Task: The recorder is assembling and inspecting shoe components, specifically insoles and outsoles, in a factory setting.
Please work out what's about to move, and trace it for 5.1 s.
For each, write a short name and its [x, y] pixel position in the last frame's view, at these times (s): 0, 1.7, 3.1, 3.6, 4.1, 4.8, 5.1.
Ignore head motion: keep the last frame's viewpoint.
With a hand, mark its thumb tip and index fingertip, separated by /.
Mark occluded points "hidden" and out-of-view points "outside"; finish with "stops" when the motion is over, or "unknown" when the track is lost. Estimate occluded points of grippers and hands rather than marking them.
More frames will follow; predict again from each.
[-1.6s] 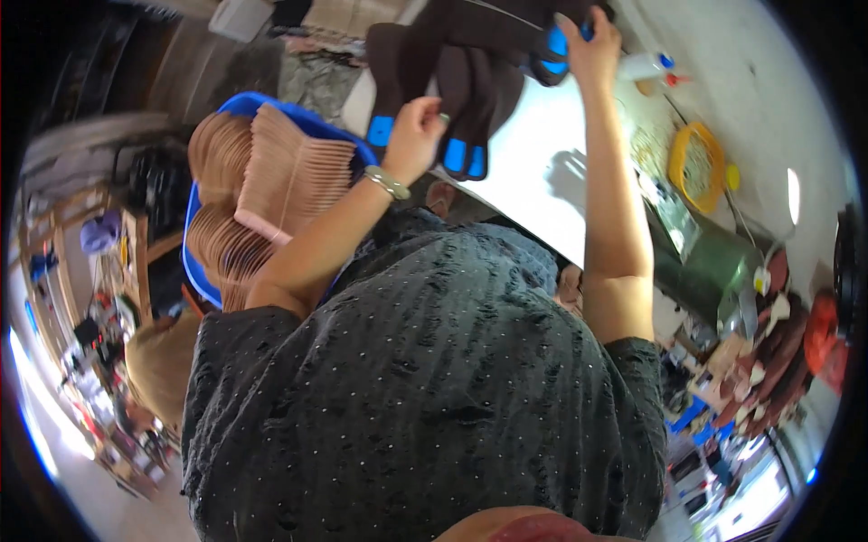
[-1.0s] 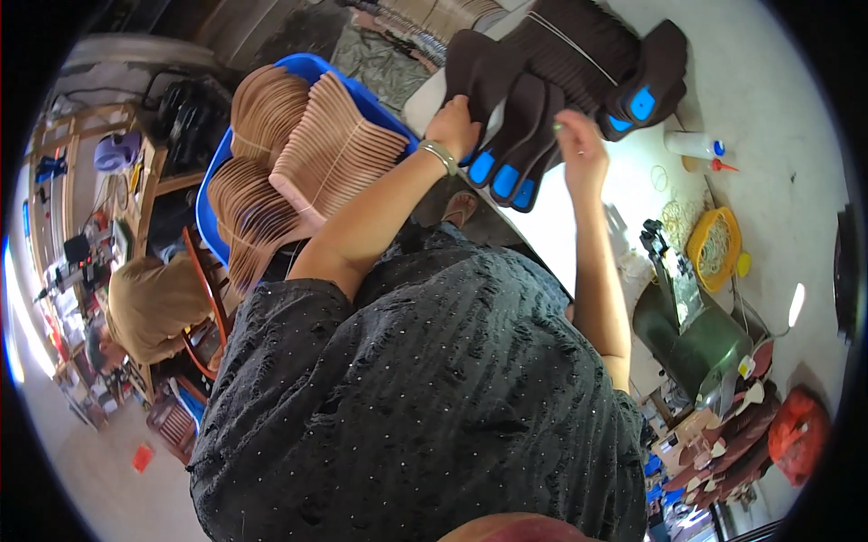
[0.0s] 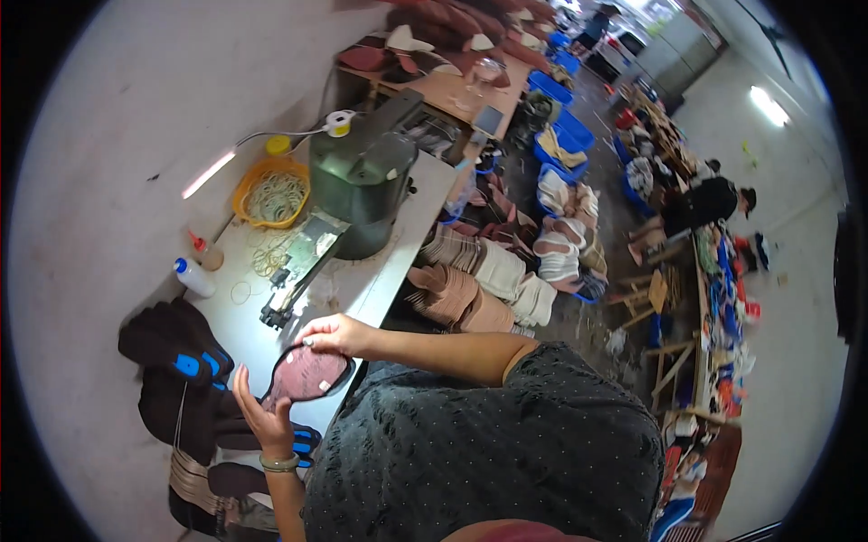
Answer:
dark brown insole with blue heel pad and pink underside: [306, 374] [295, 336] [267, 307] [272, 316] [264, 325] [286, 330] [295, 320]
left hand: [290, 395]/[255, 371] [270, 320]/[270, 312] [262, 295]/[269, 278] [266, 302]/[265, 288] [261, 301]/[262, 292] [276, 303]/[265, 290] [282, 302]/[253, 296]
right hand: [307, 346]/[296, 345] [336, 323]/[339, 337] [288, 300]/[290, 318] [290, 291]/[293, 303] [289, 307]/[293, 318] [309, 302]/[308, 309] [318, 329]/[315, 329]

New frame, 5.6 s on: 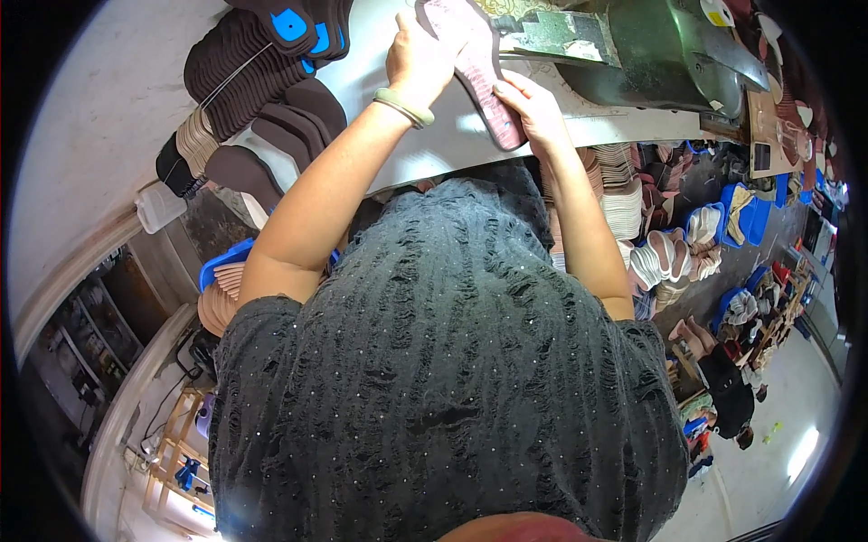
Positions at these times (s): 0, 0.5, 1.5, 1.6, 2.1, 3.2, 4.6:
dark brown insole with blue heel pad and pink underside: [476, 65] [443, 93] [515, 122] [517, 113] [497, 137] [299, 119] hidden
dark brown insole with blue heel pad and pink underside: [244, 172] [244, 172] [244, 172] [244, 172] hidden [251, 176] [395, 113]
left hand: [460, 27]/[421, 11] [429, 53]/[433, 24] [516, 111]/[516, 55] [507, 100]/[524, 81] [472, 48]/[509, 65] [262, 190]/[240, 199] [280, 116]/[332, 75]
right hand: [498, 87]/[489, 74] [457, 99]/[467, 102] [495, 158]/[514, 161] [492, 167]/[511, 154] [494, 219]/[501, 160] [337, 171]/[341, 113] [446, 161]/[440, 92]

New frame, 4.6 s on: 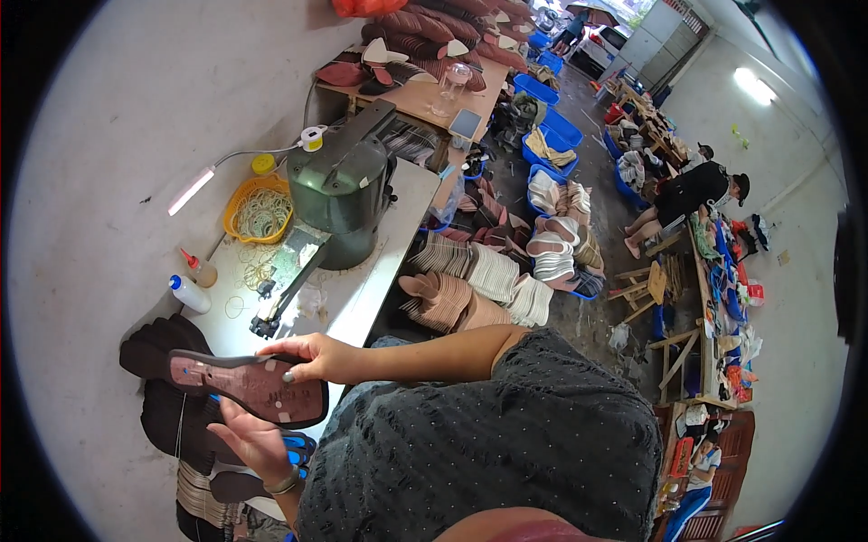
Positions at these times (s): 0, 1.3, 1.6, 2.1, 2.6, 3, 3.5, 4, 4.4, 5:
dark brown insole with blue heel pad and pink underside: [255, 383] [266, 399] [268, 394] [250, 382] [238, 359] [237, 355] [252, 346] [258, 322] [257, 318] [243, 322]
left hand: [212, 423]/[219, 389] [246, 391]/[254, 377] [247, 386]/[255, 373] [228, 386]/[233, 357] [256, 362]/[257, 350] [259, 370]/[256, 357] [253, 331]/[218, 306] [269, 313]/[258, 299] [263, 309]/[264, 296] [249, 320]/[249, 311]
right hand: [290, 383]/[260, 356] [269, 375]/[274, 365] [269, 373]/[277, 363] [294, 373]/[285, 374] [299, 348]/[290, 352] [297, 349]/[289, 353] [306, 348]/[308, 359] [300, 334]/[296, 347] [292, 328]/[291, 343] [273, 316]/[278, 331]

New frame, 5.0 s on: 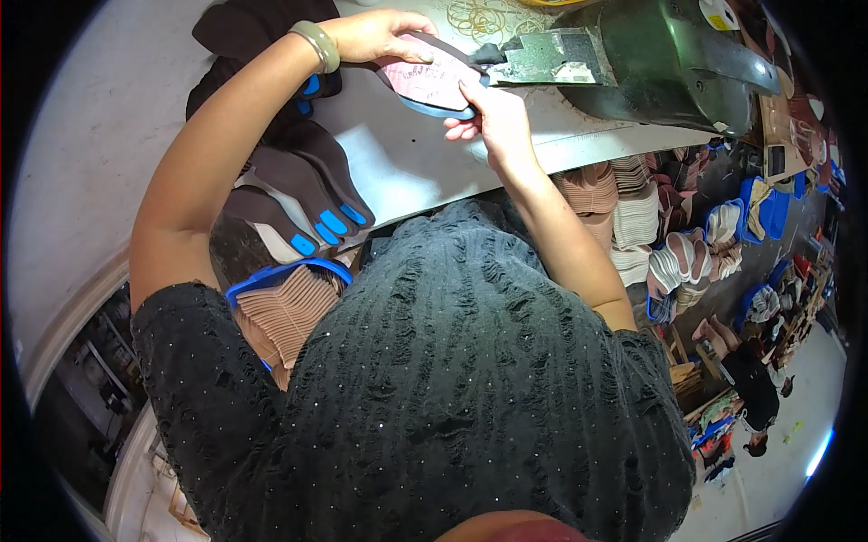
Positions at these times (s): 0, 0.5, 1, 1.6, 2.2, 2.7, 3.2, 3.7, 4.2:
dark brown insole with blue heel pad and pink underside: [425, 76] [417, 87] [422, 114] [458, 107] [431, 131] [384, 163] [364, 169] [289, 169] [275, 197]
dark brown insole with blue heel pad and pink underside: [269, 213] [269, 213] [269, 213] [269, 213] [269, 213] [269, 213] [269, 213] [248, 241] [238, 300]
left hand: [426, 61]/[434, 47] [421, 77]/[425, 62] [431, 93]/[420, 64] [455, 71]/[411, 53] [401, 77]/[402, 64] [340, 154]/[373, 132] [315, 168]/[341, 149] [283, 210]/[257, 227] [263, 265]/[275, 240]
right hand: [462, 82]/[450, 98] [462, 91]/[451, 104] [463, 85]/[466, 103] [472, 126]/[463, 122] [449, 100]/[437, 104] [401, 123]/[387, 123] [393, 184]/[385, 163] [329, 197]/[313, 160] [296, 206]/[270, 166]

